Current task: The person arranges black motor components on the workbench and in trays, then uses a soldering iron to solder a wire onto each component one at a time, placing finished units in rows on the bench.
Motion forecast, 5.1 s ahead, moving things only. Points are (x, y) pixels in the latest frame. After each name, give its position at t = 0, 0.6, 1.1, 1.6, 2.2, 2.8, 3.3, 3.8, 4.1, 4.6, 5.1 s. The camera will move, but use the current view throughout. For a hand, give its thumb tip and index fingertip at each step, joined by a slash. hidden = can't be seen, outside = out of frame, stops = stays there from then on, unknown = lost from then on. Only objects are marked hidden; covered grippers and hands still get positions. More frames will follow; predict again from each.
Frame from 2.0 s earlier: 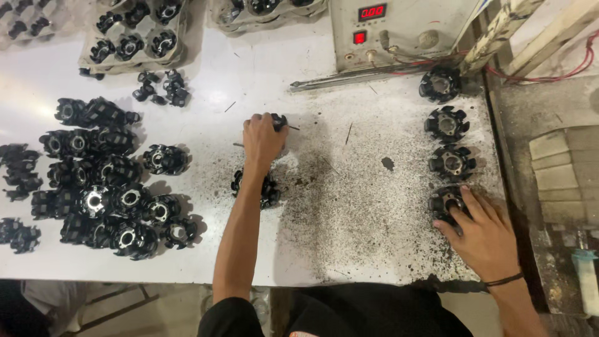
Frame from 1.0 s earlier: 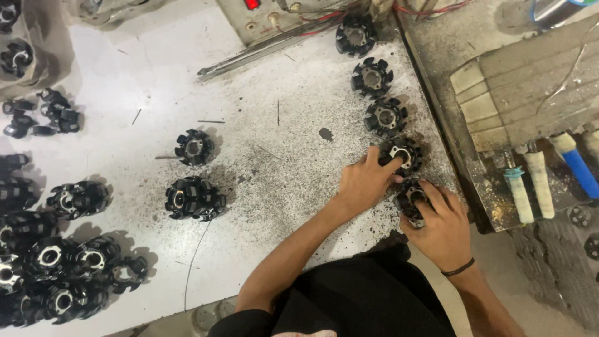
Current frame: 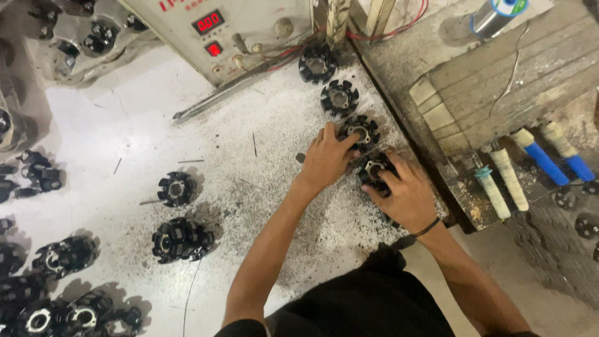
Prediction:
black stator core: (174, 241) (174, 241) (219, 218) (281, 157) (304, 149) (299, 118) (304, 114) stops
black stator core: hidden hidden (178, 234) (192, 220) (283, 108) (283, 81) stops
black stator core: (176, 189) (176, 189) (176, 189) (176, 189) (176, 189) (176, 189) (255, 180) (327, 156) (313, 152) (319, 149) (319, 148)
black stator core: hidden hidden hidden hidden (191, 239) (191, 239) (191, 239) (191, 239) (191, 239) (284, 219) (343, 194)
left hand: (356, 153)/(357, 133) (355, 189)/(352, 163) (248, 228)/(234, 218) (224, 223)/(202, 219) (293, 126)/(285, 108) (286, 100)/(275, 72) (280, 189)/(271, 184) (316, 132)/(309, 116) (295, 141)/(284, 113) (298, 235)/(287, 217) (310, 136)/(307, 120)
right hand: (366, 190)/(379, 173) (393, 221)/(408, 192) (309, 212)/(305, 192) (288, 177)/(292, 157) (305, 168)/(316, 148) (302, 146)/(310, 122) (308, 133)/(312, 115) (329, 177)/(336, 157) (323, 176)/(325, 148) (326, 166)/(332, 145) (341, 218)/(345, 197)

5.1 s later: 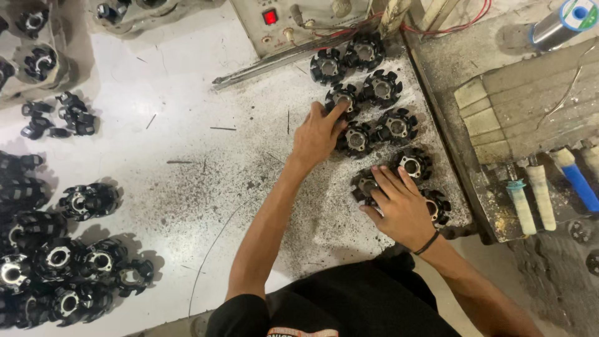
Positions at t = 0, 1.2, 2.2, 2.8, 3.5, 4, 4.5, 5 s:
black stator core: (370, 186) (367, 174) (370, 180) (362, 181) stops
black stator core: (85, 201) (90, 191) (384, 221) stops
black stator core: hidden hidden (219, 174) (264, 175) (277, 152) (294, 127) (300, 83) (296, 78)
black stator core: (101, 261) (101, 261) (101, 261) (101, 261) (114, 243) (317, 175) (306, 126) (309, 116)
left hand: (344, 125)/(343, 108) (113, 181)/(89, 193) (371, 202)/(372, 181) (271, 187)/(258, 172) (175, 230)/(136, 231) (324, 175)/(322, 167) (305, 100)/(298, 84) (262, 120)/(246, 92)
right hand: (362, 210)/(369, 190) (372, 197)/(382, 173) (377, 240)/(388, 225) (299, 197)/(297, 165) (290, 170)/(290, 148) (342, 185)/(325, 163) (305, 147)/(317, 132) (313, 156)/(319, 133)

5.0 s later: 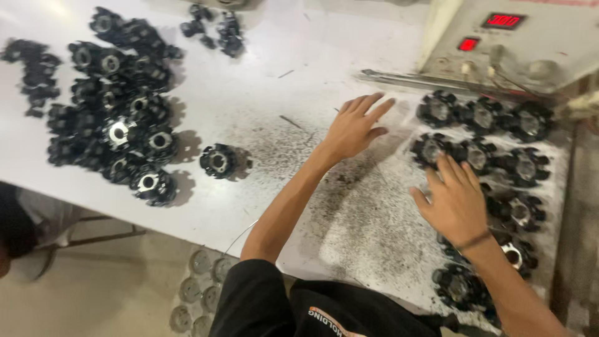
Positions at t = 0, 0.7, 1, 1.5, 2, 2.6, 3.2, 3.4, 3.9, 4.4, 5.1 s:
black stator core: (217, 160) (390, 199) (417, 209) (422, 188) stops
black stator core: (281, 158) (281, 158) (281, 158) (281, 158) (341, 190) (417, 233) (415, 229) (415, 229) (415, 229) (416, 231) hidden
black stator core: (151, 184) (151, 184) (151, 184) (151, 184) (151, 184) (151, 184) (149, 183) (162, 181) (389, 280) (411, 275) (412, 271)
black stator core: hidden hidden hidden hidden hidden hidden hidden hidden (251, 175) (251, 175) (341, 194)
left hand: (382, 129)/(387, 97) (394, 213)/(397, 181) (411, 173)/(418, 155) (399, 165)/(406, 138) (356, 212)/(342, 192) (413, 206)/(425, 188) (177, 179)/(141, 178) (188, 182)/(166, 180) (376, 301)/(387, 280) (403, 251)/(414, 234) (355, 209)/(339, 191)
right hand: (413, 189)/(430, 171) (423, 170)/(435, 155) (405, 226)/(419, 209) (403, 211)/(425, 195) (407, 202)/(424, 192) (399, 252)/(415, 238) (421, 260)/(440, 241) (406, 253)/(423, 234) (409, 255)/(421, 238) (395, 291)/(412, 280) (359, 224)/(364, 194)

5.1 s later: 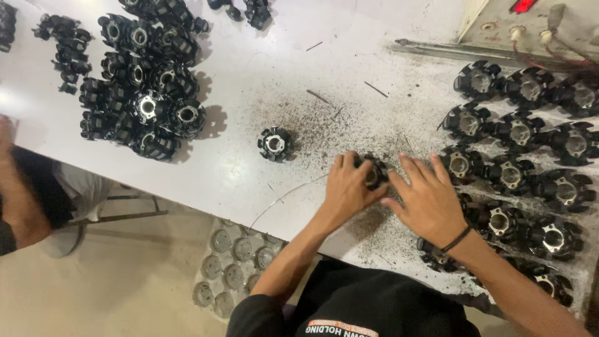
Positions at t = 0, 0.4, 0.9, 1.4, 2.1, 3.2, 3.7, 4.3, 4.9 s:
black stator core: (369, 172) (405, 145) (420, 113) (437, 76) stops
black stator core: (274, 144) (283, 141) (409, 168) (426, 118) stops
black stator core: (187, 115) (187, 115) (187, 115) (187, 115) (189, 114) (415, 157) stops
black stator core: hidden hidden hidden hidden hidden (262, 129) (262, 127) (398, 201) (400, 204)
black stator core: hidden hidden hidden hidden hidden hidden hidden (268, 133) (377, 243)
left hand: (382, 188)/(365, 170) (304, 145)/(284, 139) (399, 139)/(411, 120) (433, 98)/(439, 78) (209, 113)/(187, 111) (420, 138)/(426, 119) (278, 137)/(260, 126) (293, 149)/(284, 135) (382, 270)/(376, 242)
right hand: (388, 202)/(394, 172) (400, 169)/(411, 153) (409, 194)/(417, 176) (409, 140)/(429, 129) (435, 143)/(452, 120) (401, 178)/(418, 167) (417, 181)/(431, 157) (400, 228)/(405, 205) (425, 228)/(420, 212)

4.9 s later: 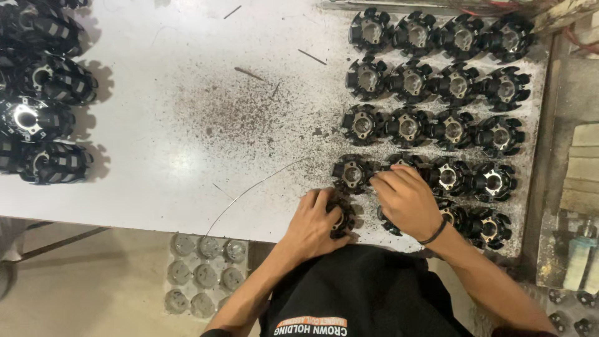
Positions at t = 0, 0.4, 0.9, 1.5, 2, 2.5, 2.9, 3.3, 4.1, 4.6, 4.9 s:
black stator core: (337, 217) (343, 220) (346, 217) (352, 215) (352, 215) (352, 215) (351, 216) (354, 210) stops
black stator core: (28, 119) (28, 119) (28, 119) (28, 119) (28, 119) (28, 119) (28, 119) (28, 119) (192, 138) (299, 124) (317, 43)
black stator core: hidden hidden hidden hidden hidden hidden hidden hidden hidden (219, 132) (299, 120)
left hand: (346, 242)/(336, 216) (344, 244)/(339, 219) (346, 193)/(352, 176) (355, 148)/(357, 130) (362, 96)/(362, 77) (350, 144)/(357, 129) (346, 189)/(351, 170) (267, 142)/(253, 110) (218, 154)/(200, 144) (251, 143)/(231, 132) (299, 148)/(296, 127)
right hand: (380, 193)/(373, 179) (375, 197)/(359, 184) (343, 244)/(353, 224) (352, 194)/(362, 180) (373, 133)/(374, 117) (358, 189)/(364, 173) (345, 242)/(355, 217) (355, 235)/(365, 215) (298, 149)/(295, 134) (304, 150)/(309, 125) (321, 68)/(326, 53)

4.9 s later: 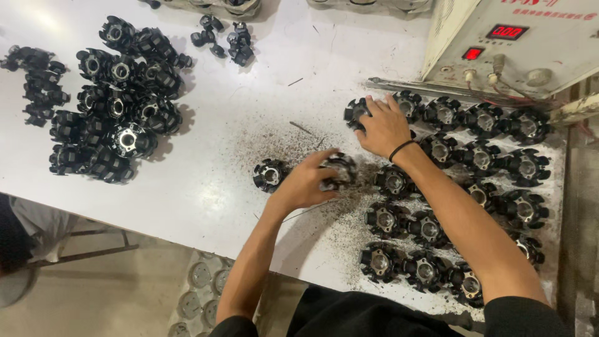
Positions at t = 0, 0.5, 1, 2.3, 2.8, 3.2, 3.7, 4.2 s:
black stator core: (359, 114) (369, 107) stops
black stator core: (338, 172) (362, 146) (361, 138) stops
black stator core: (271, 175) (271, 175) (271, 175) (271, 175) (353, 173) stops
black stator core: (157, 114) (157, 114) (157, 114) (158, 114) (220, 142) (344, 210) stops
black stator core: hidden hidden hidden hidden hidden (253, 163) (316, 244) (341, 252)
left hand: (334, 197)/(334, 178) (368, 129)/(371, 113) (307, 163)/(293, 128) (191, 108)/(155, 96) (231, 166)/(222, 152) (330, 221)/(329, 199) (321, 266)/(317, 247) (312, 226)/(305, 204)
right hand: (360, 134)/(365, 122) (348, 166)/(365, 154) (360, 173)/(373, 152) (372, 208)/(381, 188) (353, 197)/(360, 177) (357, 211)/(354, 194) (354, 232)/(350, 212) (349, 227)/(350, 209)

